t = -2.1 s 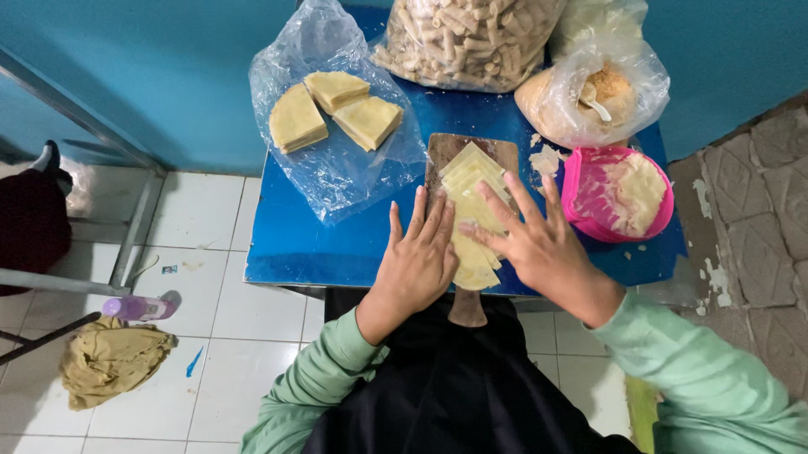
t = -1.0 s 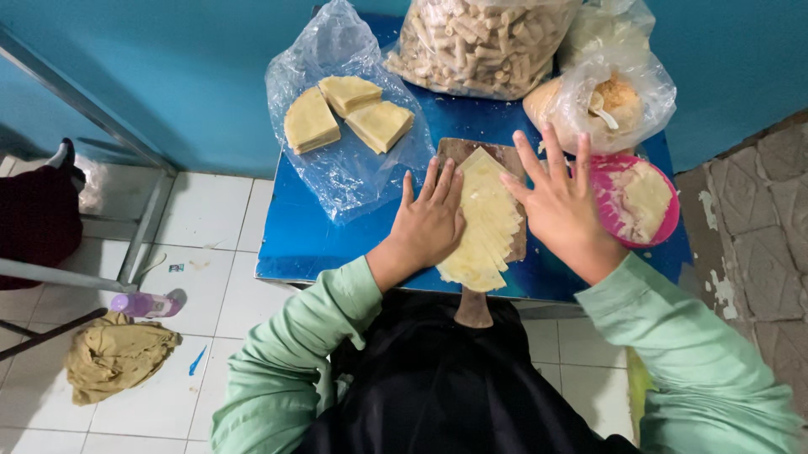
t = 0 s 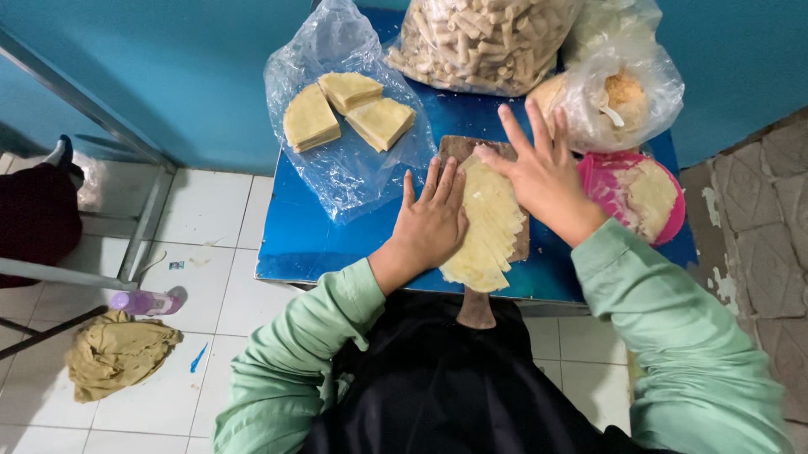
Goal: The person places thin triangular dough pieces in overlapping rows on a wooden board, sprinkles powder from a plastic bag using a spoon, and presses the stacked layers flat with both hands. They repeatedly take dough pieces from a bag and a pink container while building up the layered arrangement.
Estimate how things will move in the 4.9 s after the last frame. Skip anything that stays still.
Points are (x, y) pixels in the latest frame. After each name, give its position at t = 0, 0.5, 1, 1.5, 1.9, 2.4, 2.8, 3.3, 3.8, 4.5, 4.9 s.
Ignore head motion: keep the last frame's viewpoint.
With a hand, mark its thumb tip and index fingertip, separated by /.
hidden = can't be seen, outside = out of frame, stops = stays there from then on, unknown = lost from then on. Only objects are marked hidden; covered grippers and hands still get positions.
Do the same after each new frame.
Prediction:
left hand: (460, 212)/(457, 170) (461, 213)/(457, 170) (460, 212)/(456, 169) (456, 212)/(454, 170) (451, 212)/(450, 171) (453, 213)/(451, 172) (449, 200)/(448, 166) (452, 239)/(452, 201) (453, 239)/(453, 200) (455, 239)/(455, 200) (479, 323)/(474, 243)
right hand: (517, 165)/(479, 151) (513, 180)/(469, 155) (525, 174)/(500, 146) (633, 262)/(635, 238) (631, 257)/(632, 234) (632, 257)/(638, 239) (619, 255)/(638, 224) (521, 262)/(472, 246) (517, 253)/(471, 232) (522, 181)/(485, 157) (520, 184)/(508, 155)

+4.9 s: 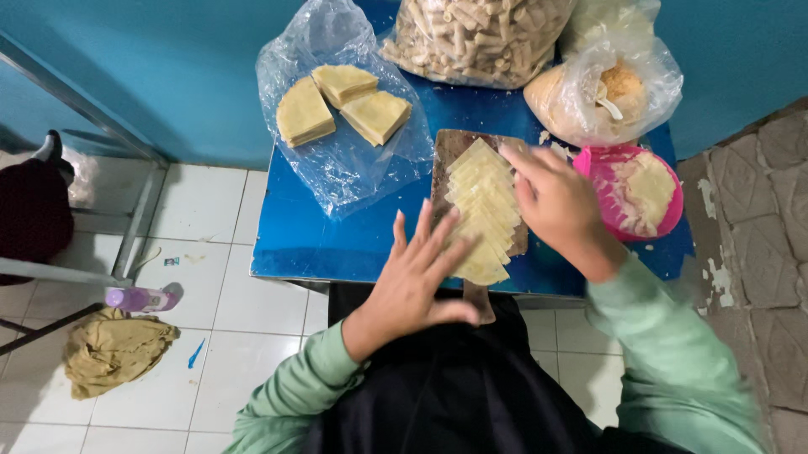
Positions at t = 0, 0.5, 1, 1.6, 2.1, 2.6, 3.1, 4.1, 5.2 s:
small white plastic spoon: (607, 105) (607, 105) (607, 105) (607, 105) (607, 105) (607, 105) (612, 90) (565, 202) (615, 109)
thin triangular dough wrapper: (481, 265) (481, 265) (481, 265) (481, 265) (481, 265) (481, 265) (481, 265) (481, 265) (493, 249)
left hand: (477, 318)/(473, 237) (484, 318)/(471, 283) (487, 314)/(470, 279) (489, 310)/(472, 276) (490, 310)/(475, 263) (488, 307)/(472, 263) (479, 303)/(466, 259) (457, 252)/(439, 245) (473, 247)/(463, 234)
right hand: (518, 177)/(506, 148) (488, 311)/(471, 255) (530, 267)/(485, 245) (515, 240)/(501, 236) (528, 264)/(479, 247) (579, 204)/(568, 190) (616, 91)/(619, 86) (610, 206)/(594, 201) (621, 129)/(636, 96)

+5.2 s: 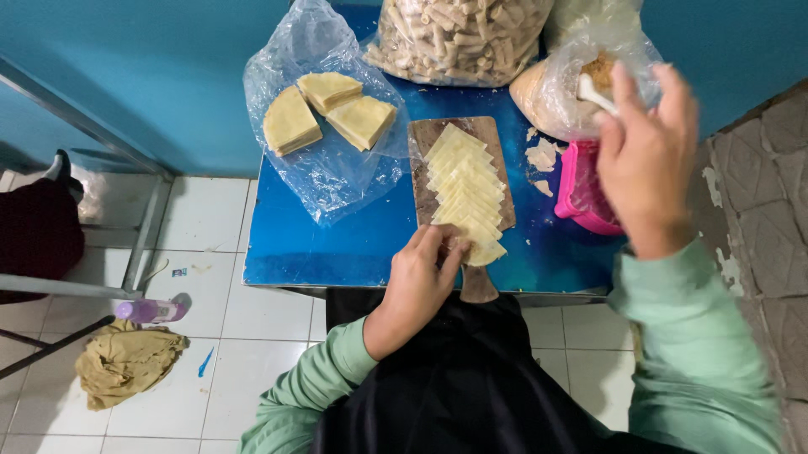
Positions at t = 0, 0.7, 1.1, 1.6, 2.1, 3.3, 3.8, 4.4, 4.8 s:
thin triangular dough wrapper: (477, 247) (476, 251) (476, 254) (472, 250) (468, 239) (471, 224) (467, 219) (464, 208) (465, 192)
left hand: (465, 246)/(454, 233) (468, 255)/(470, 242) (462, 256)/(469, 247) (468, 263)/(466, 244) (460, 240)/(462, 238) (458, 233)/(458, 227) (455, 226)/(454, 222) (454, 225)/(457, 198) (450, 224)/(452, 190)
right hand: (608, 119)/(621, 84) (493, 245)/(495, 234) (484, 258)/(484, 243) (490, 250)/(486, 244) (484, 244)/(480, 239) (485, 232)/(477, 225) (476, 227)/(476, 217) (483, 227)/(469, 208) (492, 194)/(488, 163)

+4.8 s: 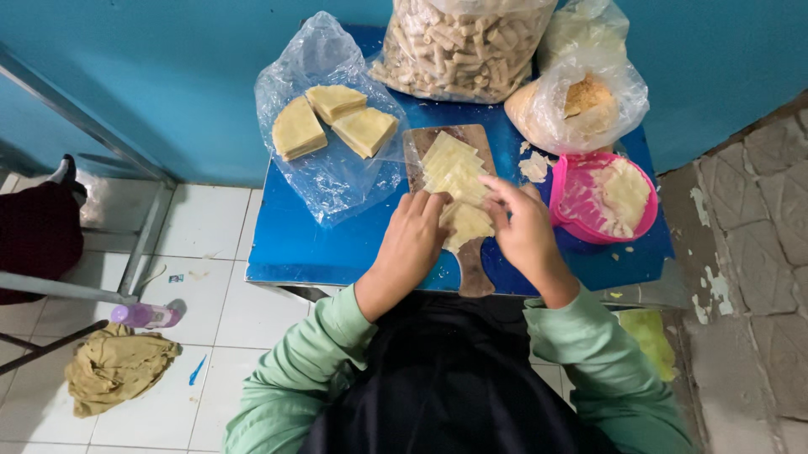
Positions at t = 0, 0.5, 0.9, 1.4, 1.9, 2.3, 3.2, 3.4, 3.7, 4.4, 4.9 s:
thin triangular dough wrapper: (462, 202) (498, 146) hidden hidden hidden hidden hidden hidden hidden hidden hidden
left hand: (448, 232)/(450, 200) (471, 161)/(475, 135) unknown
right hand: (488, 204)/(485, 175) (561, 178)/(558, 158) (597, 122)/(608, 110) (566, 126)/(564, 121) (603, 125)/(603, 119) (621, 158)/(613, 144) (644, 190)/(632, 188) unknown

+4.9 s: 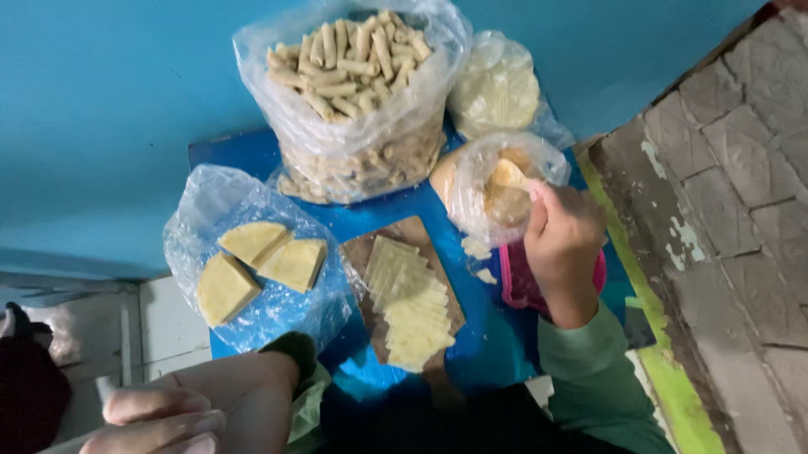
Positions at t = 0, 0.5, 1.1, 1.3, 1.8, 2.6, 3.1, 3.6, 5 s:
small white plastic spoon: (519, 180) (509, 176) (531, 173) (544, 198) (461, 313) (441, 324) (440, 326) (440, 325) (523, 175)
left hand: (197, 431)/(204, 432) (439, 379)/(439, 351) (452, 389)/(424, 314) (452, 383)/(421, 306) (400, 342)/(383, 341) (410, 344)/(396, 343) (411, 346)/(403, 341) (412, 346)/(403, 333) (422, 347)/(416, 333)
right hand: (533, 194)/(528, 183) (522, 179)/(517, 168) (565, 178)/(557, 167) (587, 208)/(582, 197) (503, 311)/(494, 300) (492, 326)/(471, 323) (491, 327)/(470, 328) (490, 326)/(472, 325) (455, 333)/(460, 322)

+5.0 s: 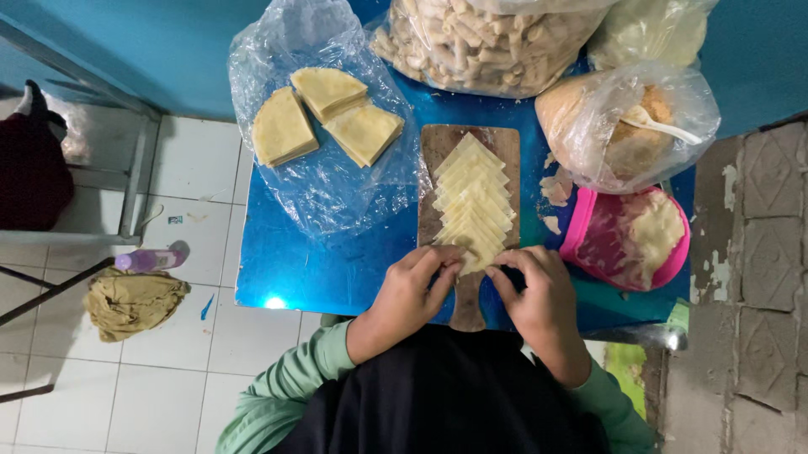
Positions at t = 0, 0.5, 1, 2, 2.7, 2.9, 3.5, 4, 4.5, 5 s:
thin triangular dough wrapper: (473, 256) (473, 258) (475, 258) (464, 265) (468, 256) (467, 256) (467, 252) (465, 247) (462, 241) (458, 233)
left hand: (458, 267)/(459, 252) (463, 267)/(463, 247) (465, 266)/(469, 242) (470, 295)/(466, 256) (458, 257)/(459, 250) (456, 263)/(458, 252) (457, 253)/(458, 248) (451, 261)/(456, 246) (450, 255)/(453, 242) (447, 252)/(455, 223)
right hand: (490, 269)/(500, 259) (486, 270)/(500, 256) (485, 271)/(493, 261) (481, 270)/(479, 260) (477, 257)/(483, 250) (480, 259)/(473, 249) (476, 252)/(477, 246) (476, 253)/(472, 250) (476, 251)/(471, 241) (477, 255)/(467, 227)

